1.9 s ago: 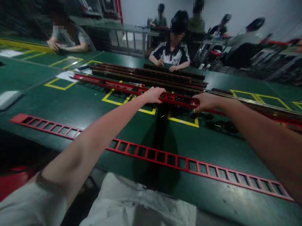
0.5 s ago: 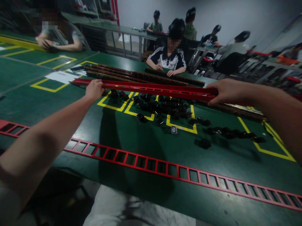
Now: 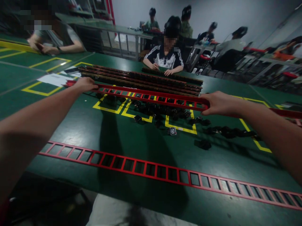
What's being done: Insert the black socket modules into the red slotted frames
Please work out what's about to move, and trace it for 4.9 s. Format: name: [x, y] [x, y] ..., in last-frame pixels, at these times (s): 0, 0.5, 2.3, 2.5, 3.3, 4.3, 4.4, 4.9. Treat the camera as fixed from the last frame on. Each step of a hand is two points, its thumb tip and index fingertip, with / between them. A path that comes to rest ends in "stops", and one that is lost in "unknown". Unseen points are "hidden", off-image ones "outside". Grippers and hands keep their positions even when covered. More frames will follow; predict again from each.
red slotted frame: [201, 104] [201, 108] [198, 109] [197, 107] [196, 108] [183, 193] [185, 206] [188, 217]
left hand: [97, 86]/[93, 84] [103, 87]/[97, 87] [120, 91]/[113, 87] [173, 103]/[169, 101] [191, 102]/[180, 103] [171, 206]/[161, 198] [174, 221]/[163, 215] outside
right hand: [202, 112]/[200, 107] [201, 116]/[198, 110] [201, 116]/[198, 109] [198, 114]/[195, 106] [211, 109]/[213, 112] [220, 222]/[225, 223] outside outside

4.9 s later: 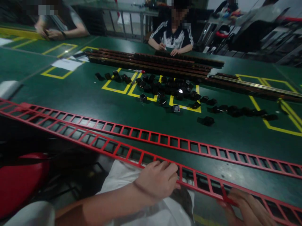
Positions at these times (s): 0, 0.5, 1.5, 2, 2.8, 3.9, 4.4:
red slotted frame: [186, 177] [183, 171] [178, 155] [175, 139] [173, 131] stops
red slotted frame: [177, 143] [177, 143] [177, 142] [175, 128] [174, 121] stops
left hand: [180, 186]/[170, 179] [176, 181]/[168, 172] [150, 143]/[154, 143] [147, 126]/[148, 128] [106, 72]/[99, 70] unknown
right hand: [222, 197]/[226, 197] [213, 185]/[218, 185] [206, 156]/[203, 154] [196, 141]/[196, 141] [180, 108]/[186, 99] [200, 86]/[199, 87] unknown

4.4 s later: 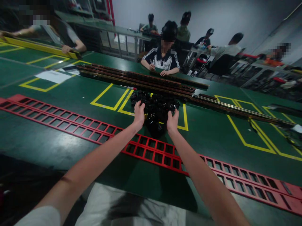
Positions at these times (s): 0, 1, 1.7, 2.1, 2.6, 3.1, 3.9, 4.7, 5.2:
red slotted frame: [155, 157] [163, 161] [166, 146] [160, 144] [155, 143] stops
red slotted frame: [156, 146] [164, 149] [167, 136] [161, 134] [156, 133] stops
left hand: [140, 104]/[139, 100] [140, 148]/[142, 146] [148, 135]/[148, 135] [145, 127]/[146, 125] stops

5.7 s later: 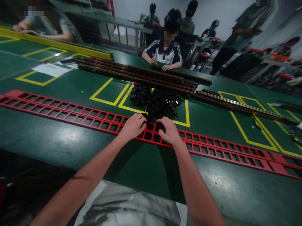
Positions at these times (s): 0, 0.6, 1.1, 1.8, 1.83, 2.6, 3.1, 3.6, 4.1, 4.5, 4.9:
left hand: [145, 123]/[146, 123] [143, 122]/[146, 117] [143, 123]/[147, 115] [143, 123]/[147, 116] [143, 123]/[147, 116] [144, 123]/[147, 114] [144, 123]/[148, 116] [143, 123]/[146, 115] [143, 123]/[147, 118] [140, 121]/[143, 116] [143, 124]/[147, 117]
right hand: [160, 130]/[156, 124] [161, 130]/[156, 123] [160, 131]/[155, 124] [159, 130]/[155, 124] [159, 130]/[155, 124] [158, 124]/[156, 124] stops

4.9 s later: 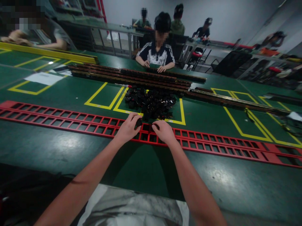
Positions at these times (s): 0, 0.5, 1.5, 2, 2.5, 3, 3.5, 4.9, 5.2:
black socket module: [139, 122] [140, 125] [145, 126] stops
left hand: [139, 125]/[142, 117] [144, 130]/[146, 120] [141, 129]/[143, 128] [143, 129]/[148, 126] [143, 129]/[148, 127] [143, 127]/[147, 126] [142, 127]/[147, 126] [146, 129]/[148, 121] [146, 124]/[149, 117]
right hand: [153, 125]/[152, 125] [154, 126]/[152, 126] [153, 125]/[152, 126] [153, 125]/[152, 125] [153, 125]/[152, 125] [153, 125]/[152, 125] [158, 121]/[159, 117] [161, 121]/[161, 117] [161, 121]/[161, 117]

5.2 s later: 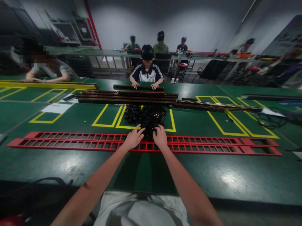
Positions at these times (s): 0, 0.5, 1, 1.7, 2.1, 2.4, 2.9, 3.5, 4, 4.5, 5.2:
black socket module: hidden [140, 132] [139, 134] [136, 133] [136, 134] [138, 135] [136, 138] stops
left hand: [143, 136]/[144, 129] [141, 134]/[142, 129] [141, 134]/[141, 133] [139, 134]/[138, 128] [140, 134]/[139, 133] [141, 135]/[140, 134] [137, 141]/[139, 135] [139, 141]/[139, 136] stops
right hand: [155, 132]/[154, 128] [155, 131]/[154, 129] [155, 131]/[153, 130] [155, 131]/[154, 130] [152, 133]/[151, 134] [153, 133]/[151, 135] stops

